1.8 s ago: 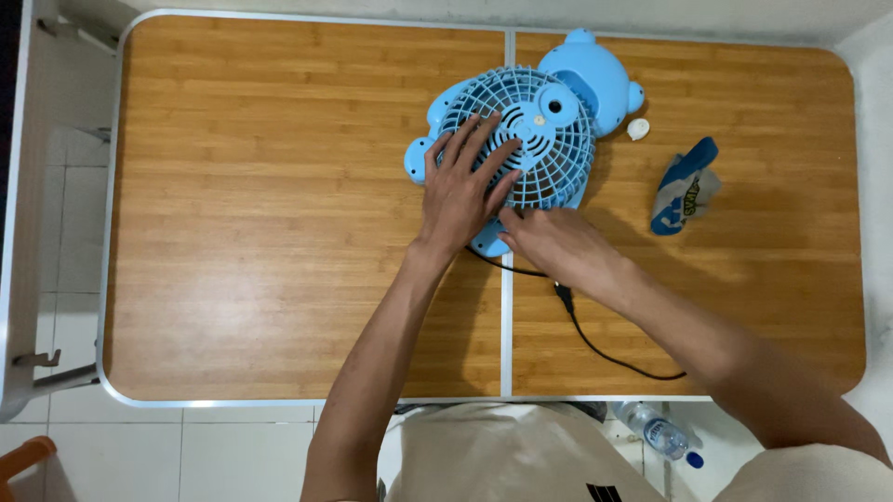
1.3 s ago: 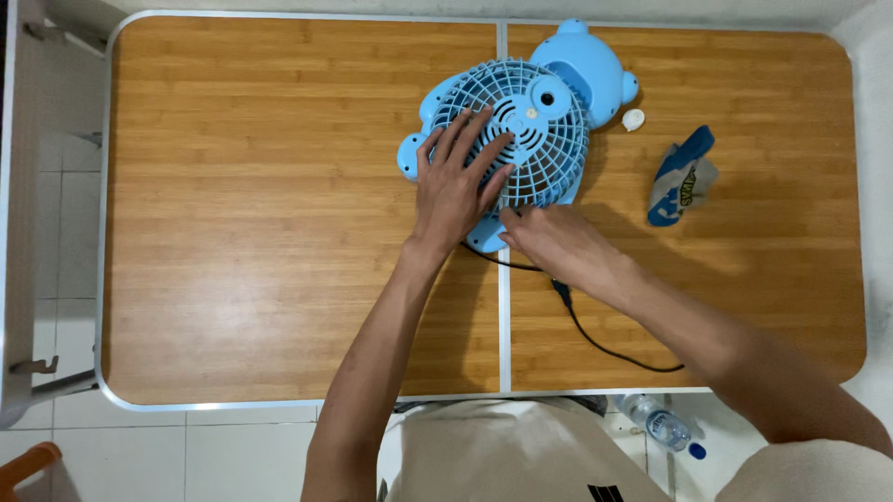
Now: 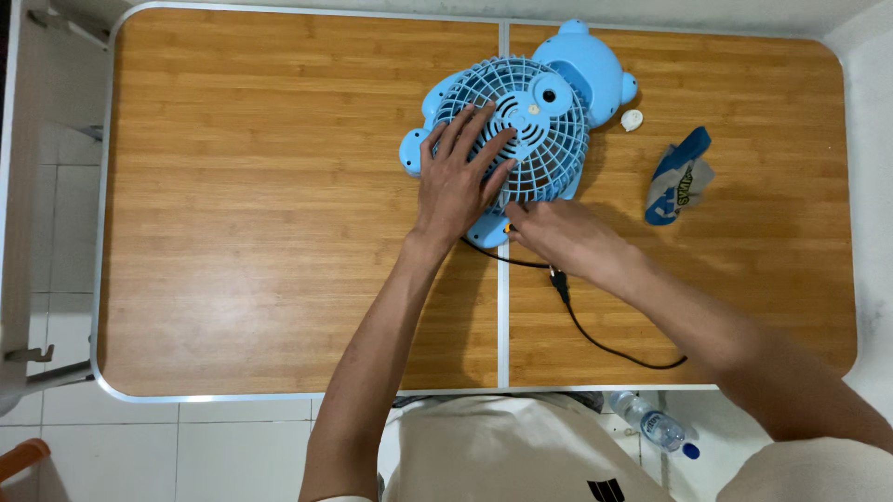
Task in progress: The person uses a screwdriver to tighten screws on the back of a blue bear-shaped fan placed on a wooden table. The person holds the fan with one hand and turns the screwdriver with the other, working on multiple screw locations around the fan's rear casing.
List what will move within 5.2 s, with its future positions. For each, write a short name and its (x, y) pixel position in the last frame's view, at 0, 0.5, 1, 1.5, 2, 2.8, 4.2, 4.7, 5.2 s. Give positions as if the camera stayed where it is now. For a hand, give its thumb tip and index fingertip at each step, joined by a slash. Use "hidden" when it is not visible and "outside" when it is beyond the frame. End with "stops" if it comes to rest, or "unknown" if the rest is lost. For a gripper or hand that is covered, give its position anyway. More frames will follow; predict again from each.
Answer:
right hand: (513, 238)/(518, 219) (538, 236)/(515, 216) (520, 243)/(515, 217) (510, 239)/(515, 214) (515, 251)/(514, 225) (504, 246)/(511, 223) (514, 235)/(519, 221) stops

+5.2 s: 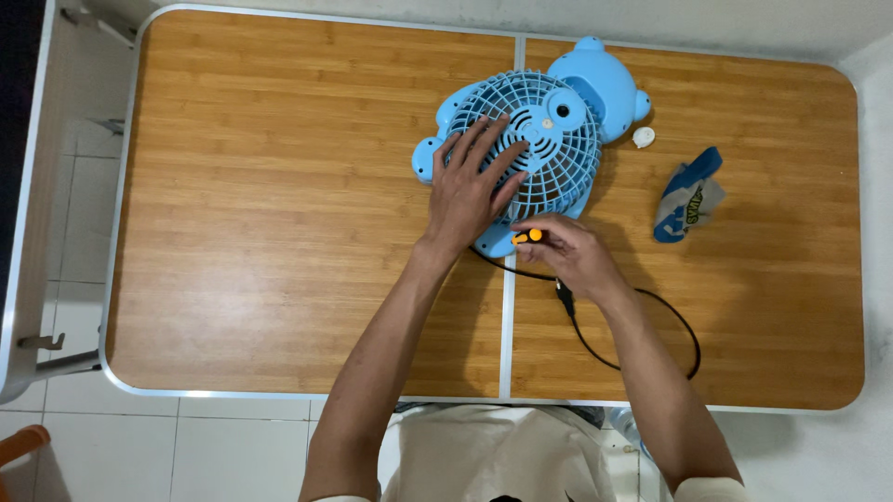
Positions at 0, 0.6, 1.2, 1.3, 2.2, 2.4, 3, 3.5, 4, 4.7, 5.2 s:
orange and black screwdriver: (527, 236) (530, 242) (523, 237) (529, 237) (524, 237) (525, 238) (521, 244) (518, 242) (519, 238) (580, 226) (606, 223)
left hand: (526, 177)/(522, 144) (525, 177)/(521, 145) (525, 178)/(521, 145) (525, 178)/(523, 145) (526, 179)/(523, 147) (526, 178)/(523, 146) (524, 176)/(521, 145) (524, 177)/(521, 147) (524, 178)/(521, 146) (524, 173)/(504, 126) (494, 163)/(493, 118)
right hand: (521, 253)/(516, 231) (520, 256)/(513, 229) (516, 253)/(509, 230) (517, 249)/(519, 234) (516, 260)/(516, 222) (526, 246)/(516, 227) (519, 253)/(510, 235) (518, 254)/(508, 232) (515, 260)/(509, 228) (582, 230)/(598, 207) (610, 223)/(629, 204)

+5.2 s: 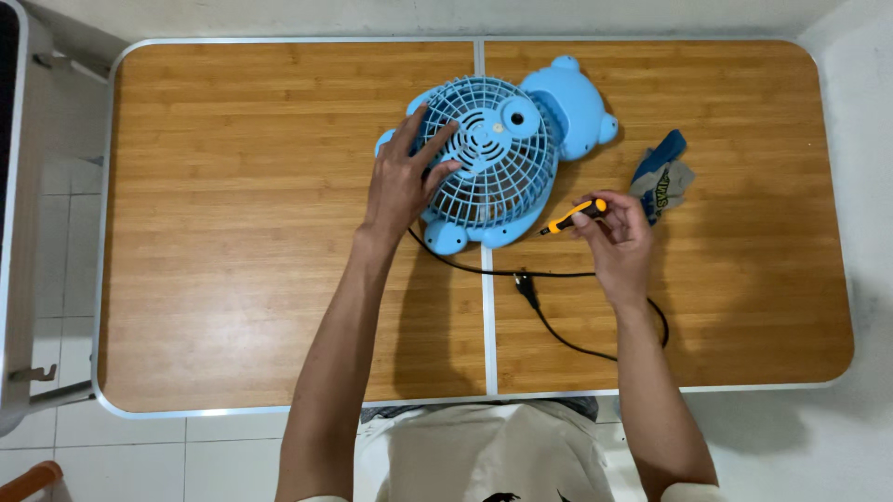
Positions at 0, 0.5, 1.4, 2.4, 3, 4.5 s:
orange and black screwdriver: (573, 216) (521, 228) (503, 227) (507, 231) stops
left hand: (460, 169)/(454, 125) (459, 164)/(454, 133) (473, 175)/(470, 146) (472, 175)/(469, 145) (473, 175)/(471, 145) (496, 217)/(469, 146)
right hand: (577, 216)/(593, 196) (522, 237)/(531, 215) (505, 241)/(501, 212) (497, 244)/(505, 220) (500, 241)/(509, 221) (499, 239)/(511, 225)

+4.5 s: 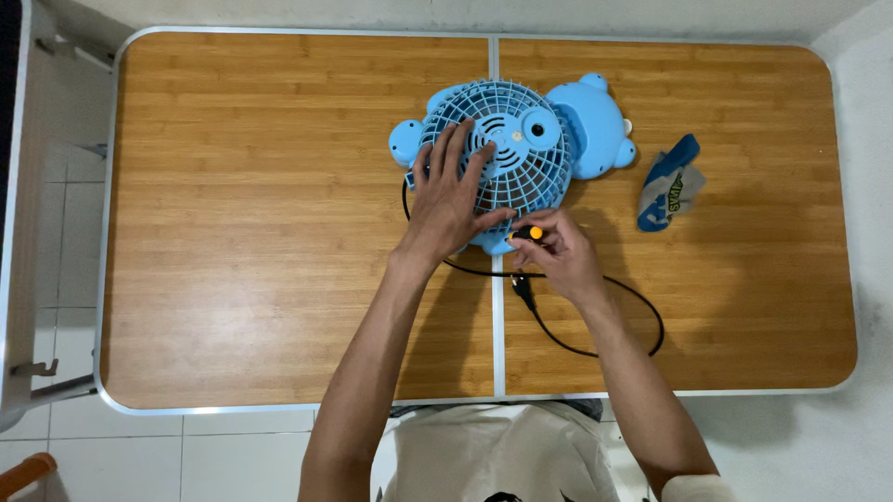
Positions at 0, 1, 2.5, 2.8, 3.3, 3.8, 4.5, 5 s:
right hand: (516, 242)/(528, 228) (519, 239)/(530, 224) (523, 240)/(532, 228) (517, 255)/(510, 227) stops

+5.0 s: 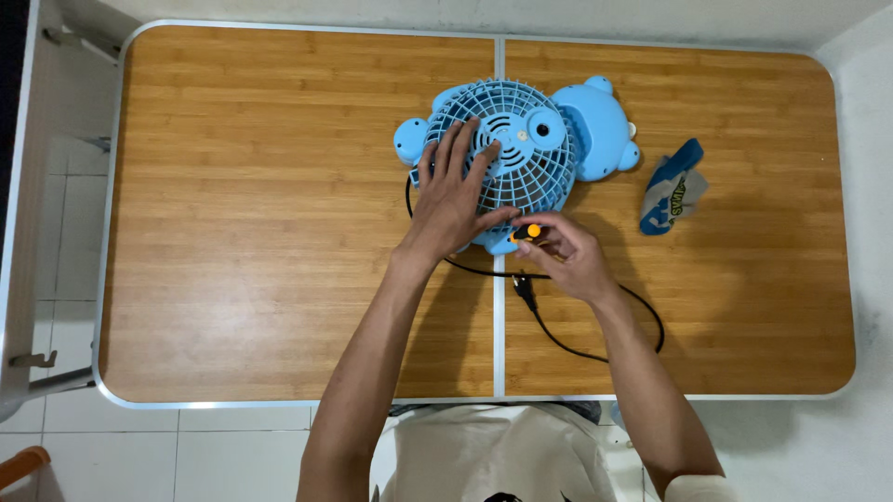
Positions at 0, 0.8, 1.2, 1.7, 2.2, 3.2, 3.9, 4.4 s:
left hand: (519, 217)/(496, 143) (521, 217)/(498, 144) (520, 217)/(499, 144) (523, 218)/(498, 141) (486, 246)/(486, 250) (496, 239)/(502, 250) stops
right hand: (522, 248)/(520, 227) (526, 245)/(518, 224) (523, 250)/(517, 222) (524, 245)/(518, 219) (526, 240)/(526, 218) (521, 234)/(516, 216) (523, 238)/(516, 207) (520, 238)/(517, 218)

